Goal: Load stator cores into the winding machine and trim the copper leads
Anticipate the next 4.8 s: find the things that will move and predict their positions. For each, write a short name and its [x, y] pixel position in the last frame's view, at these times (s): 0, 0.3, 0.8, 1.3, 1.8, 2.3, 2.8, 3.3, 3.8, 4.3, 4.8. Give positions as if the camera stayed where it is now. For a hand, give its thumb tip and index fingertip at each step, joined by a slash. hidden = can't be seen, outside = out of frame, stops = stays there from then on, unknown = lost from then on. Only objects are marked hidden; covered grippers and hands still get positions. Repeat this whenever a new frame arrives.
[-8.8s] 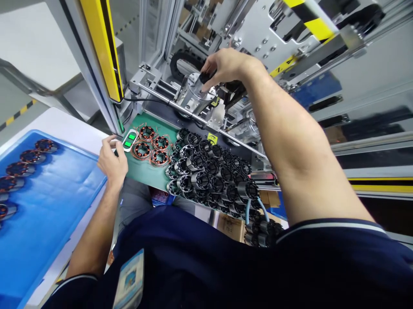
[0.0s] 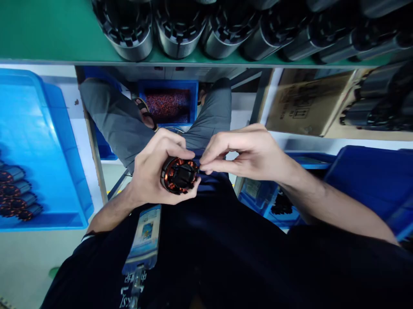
copper-wound stator: [179, 174] [171, 168] [182, 171] [193, 162] [194, 175] [195, 188] [179, 165] [163, 178] [103, 161] [29, 141] [60, 9]
copper-wound stator: outside outside outside outside outside outside outside outside outside hidden [162, 164]
left hand: [200, 174]/[195, 156] [184, 161]/[183, 150] [208, 183]/[202, 152] unknown
right hand: [198, 176]/[195, 166] [216, 132]/[212, 126] [207, 164]/[206, 168] [212, 157]/[220, 169] [231, 183]/[223, 173] [206, 193]/[222, 199] [205, 176]/[215, 168] [197, 172]/[231, 165] outside unknown

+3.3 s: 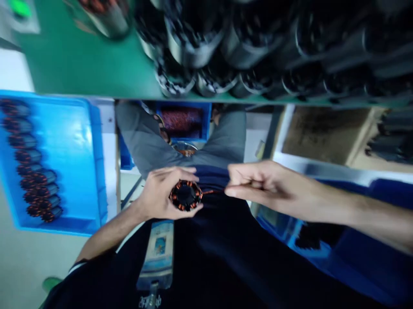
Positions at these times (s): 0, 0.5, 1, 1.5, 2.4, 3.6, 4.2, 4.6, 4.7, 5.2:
copper-wound stator: [186, 195] [135, 175] [80, 154] [125, 61] stops
copper-wound stator: [106, 15] [85, 32] [53, 58] [186, 182] [186, 167] [189, 173] [183, 164] [190, 159] [183, 162] [204, 199]
right hand: [225, 195]/[256, 191] [74, 40]/[82, 27] [26, 101]/[36, 80] [189, 193]/[193, 190] [219, 175]/[208, 143] [222, 186]/[216, 166] [204, 198]/[209, 192] [210, 196]/[211, 191] [196, 194]/[199, 193] [220, 198]/[228, 191]

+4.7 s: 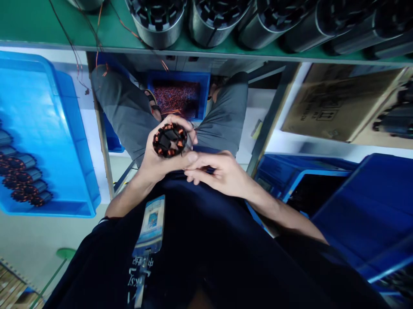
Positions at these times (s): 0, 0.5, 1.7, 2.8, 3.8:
copper-wound stator: [171, 141] [195, 182] [178, 164] [199, 184] [219, 173]
left hand: [194, 166]/[190, 133] [212, 208]/[225, 150] [231, 199]/[210, 128] [224, 197]/[224, 167] [219, 174]/[236, 163]
right hand: [187, 177]/[191, 175] [212, 181]/[221, 171] unknown

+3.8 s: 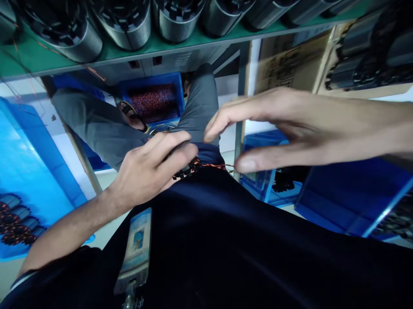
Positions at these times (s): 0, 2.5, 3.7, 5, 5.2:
copper-wound stator: [184, 167] outside stops
copper-wound stator: hidden hidden [53, 156] [104, 140] [105, 150]
right hand: [222, 162]/[211, 151] [137, 149]/[99, 108] [167, 207]/[171, 201] [156, 169]/[169, 177] [171, 151]/[181, 159]

